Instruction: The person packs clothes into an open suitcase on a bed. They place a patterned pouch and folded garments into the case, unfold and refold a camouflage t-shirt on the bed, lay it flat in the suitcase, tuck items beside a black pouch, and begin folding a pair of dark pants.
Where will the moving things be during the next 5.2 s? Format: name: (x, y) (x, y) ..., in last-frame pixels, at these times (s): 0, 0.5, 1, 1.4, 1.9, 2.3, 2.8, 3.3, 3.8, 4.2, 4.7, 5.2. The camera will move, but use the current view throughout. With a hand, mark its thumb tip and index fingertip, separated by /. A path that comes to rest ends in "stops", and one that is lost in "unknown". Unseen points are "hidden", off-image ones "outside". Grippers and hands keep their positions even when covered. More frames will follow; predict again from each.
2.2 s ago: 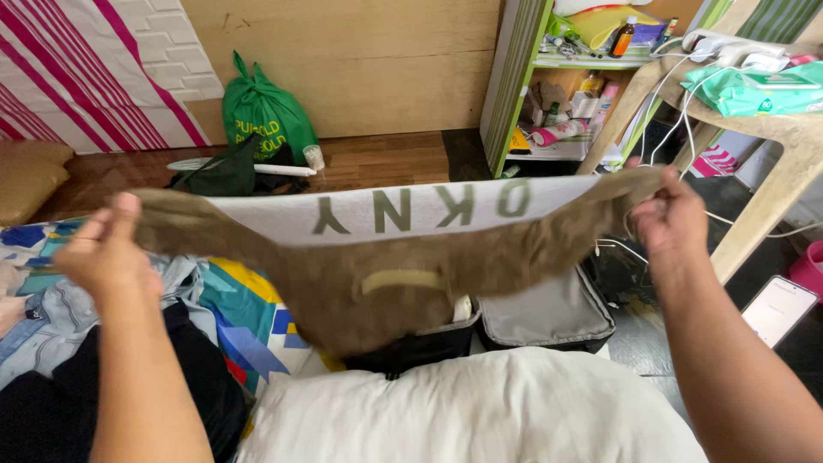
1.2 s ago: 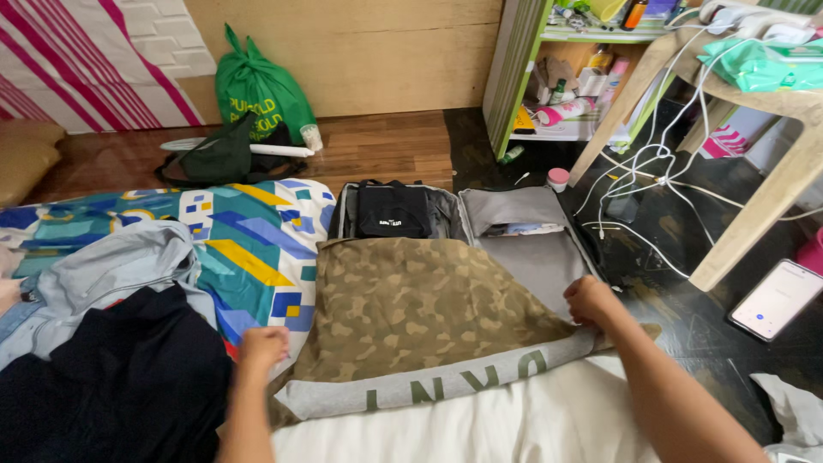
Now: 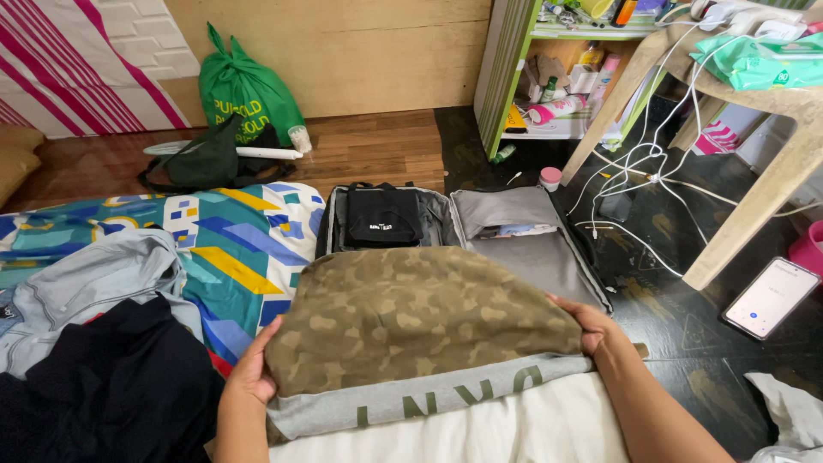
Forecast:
camouflage DKNY t-shirt: (424, 337) (431, 348) (409, 230) (417, 310) (429, 357) stops
left hand: (278, 322)/(293, 322) (275, 312)/(297, 325) (166, 159)/(208, 157) (242, 355)/(247, 346) (269, 448)/(278, 432) (314, 368)/(292, 368) (289, 366)/(273, 364) (254, 343)/(262, 339) (299, 372)/(259, 366) (276, 356)/(279, 342) (290, 348)/(284, 349) (301, 344)/(298, 330)
right hand: (552, 293)/(538, 298) (594, 278)/(560, 297) (648, 118)/(618, 120) (610, 289)/(597, 281) (601, 359)/(599, 357) (543, 313)/(560, 307) (533, 325)/(555, 335) (552, 290)/(556, 294) (539, 313)/(542, 321) (551, 297)/(545, 298) (537, 316)/(531, 297) (531, 311)/(526, 303)

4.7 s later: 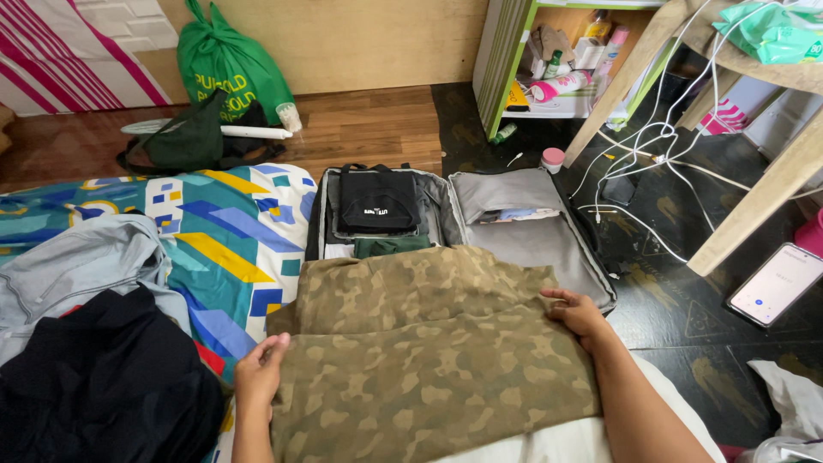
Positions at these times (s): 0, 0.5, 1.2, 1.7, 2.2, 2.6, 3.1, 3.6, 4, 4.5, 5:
left hand: (285, 342)/(279, 342) (296, 337)/(293, 323) (269, 449)/(261, 427) (252, 383)/(256, 371) (280, 371)/(280, 362) (295, 388)/(293, 344) (259, 420)/(270, 381) (289, 366)/(268, 377) (249, 375)/(235, 365) (249, 372)/(225, 355) (442, 384)/(428, 292)
right hand: (543, 309)/(537, 289) (536, 303)/(531, 295) (595, 345)/(606, 334) (588, 284)/(579, 284) (556, 284)/(549, 312) (558, 319)/(554, 329) (592, 356)/(585, 341) (552, 302)/(572, 333) (569, 276)/(575, 282) (581, 278)/(588, 281) (483, 372)/(469, 361)

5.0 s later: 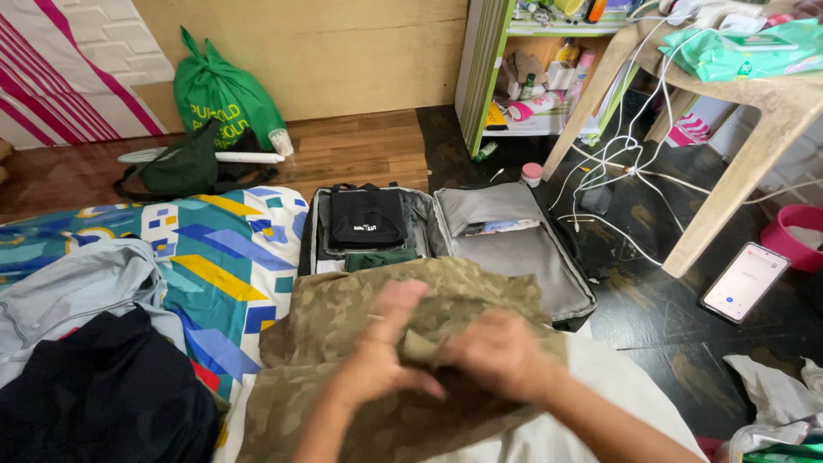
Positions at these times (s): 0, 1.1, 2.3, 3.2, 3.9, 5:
camouflage DKNY t-shirt: (405, 354) (304, 349) (388, 277) (408, 357) (389, 339) (397, 357)
left hand: (432, 383)/(415, 296) (150, 361)/(114, 351) (209, 318)/(218, 293) (185, 449)/(196, 422) (190, 368)/(188, 353) (183, 390)/(165, 379)
right hand: (468, 369)/(454, 358) (498, 227)/(495, 216) (562, 248)/(557, 241) (636, 362)/(610, 326) (599, 275)/(593, 278) (628, 312)/(628, 323)

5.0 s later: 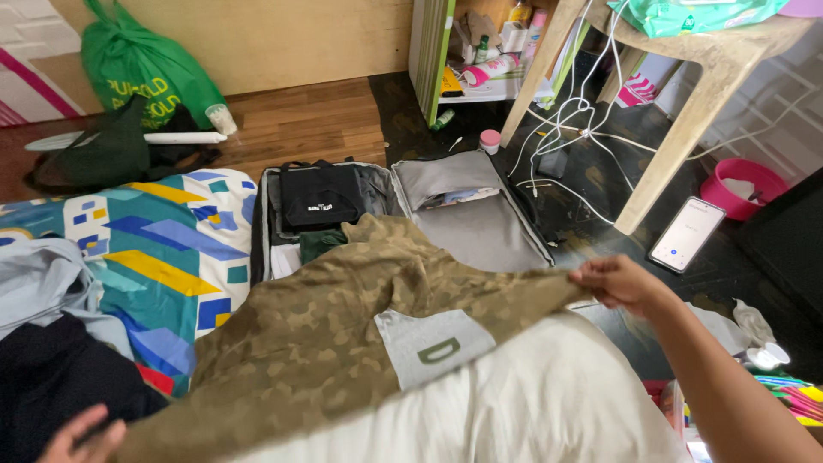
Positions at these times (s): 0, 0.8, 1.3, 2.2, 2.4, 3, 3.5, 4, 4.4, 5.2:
camouflage DKNY t-shirt: (354, 341) (359, 359) (362, 380) (381, 375) (386, 373) (382, 369) (369, 363) (377, 357) stops
left hand: (122, 401)/(99, 392) outside/(100, 452) outside/(128, 456) outside (212, 413)/(197, 432) (242, 398)/(218, 373) (334, 351)/(327, 341) (417, 309)/(436, 317) (405, 310)/(410, 313) (423, 316)/(404, 325)
right hand: (574, 275)/(575, 285) (614, 293)/(612, 285) (540, 324)/(534, 305) outside outside outside (512, 335)/(513, 307) (459, 281)/(460, 284) (464, 276)/(464, 279) (470, 268)/(477, 274)

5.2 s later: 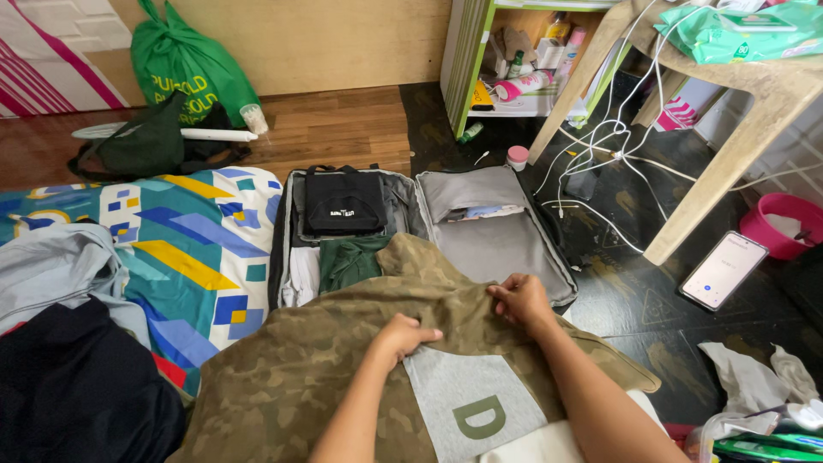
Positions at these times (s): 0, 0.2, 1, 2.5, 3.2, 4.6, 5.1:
camouflage DKNY t-shirt: (392, 367) (396, 368) (394, 364) (407, 341) (405, 334) (383, 346) (376, 351)
left hand: (438, 334)/(419, 342) (433, 328)/(423, 332) (441, 395)/(457, 361) (319, 298)/(319, 294) (320, 283)/(313, 284) (214, 330)/(204, 323) (141, 371)/(141, 354)
right hand: (491, 288)/(498, 295) (510, 283)/(508, 286) (530, 332)/(520, 307) (496, 288)/(506, 296) (499, 260)/(503, 269) (508, 245)/(514, 247) (543, 232)/(539, 235)

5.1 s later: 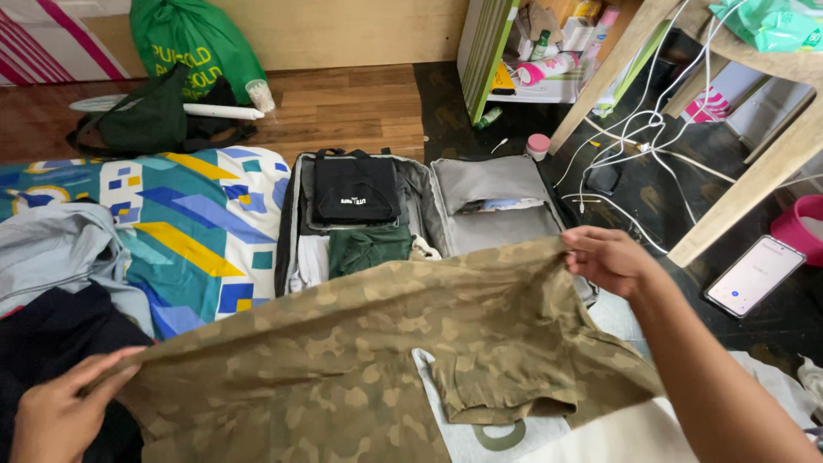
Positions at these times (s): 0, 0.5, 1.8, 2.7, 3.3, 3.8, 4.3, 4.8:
camouflage DKNY t-shirt: (386, 360) (419, 408) (426, 414) (435, 399) (434, 413) (418, 422) (432, 440) (429, 459)
left hand: (130, 373)/(131, 355) outside/(145, 447) (465, 414)/(446, 363) (415, 373)/(407, 370) (413, 372)/(407, 361) (309, 397)/(291, 371) outside outside
right hand: (571, 236)/(566, 239) (635, 340)/(622, 340) (562, 368)/(560, 346) (603, 294)/(608, 313) (556, 325)/(548, 308) (541, 402)/(539, 349) outside outside

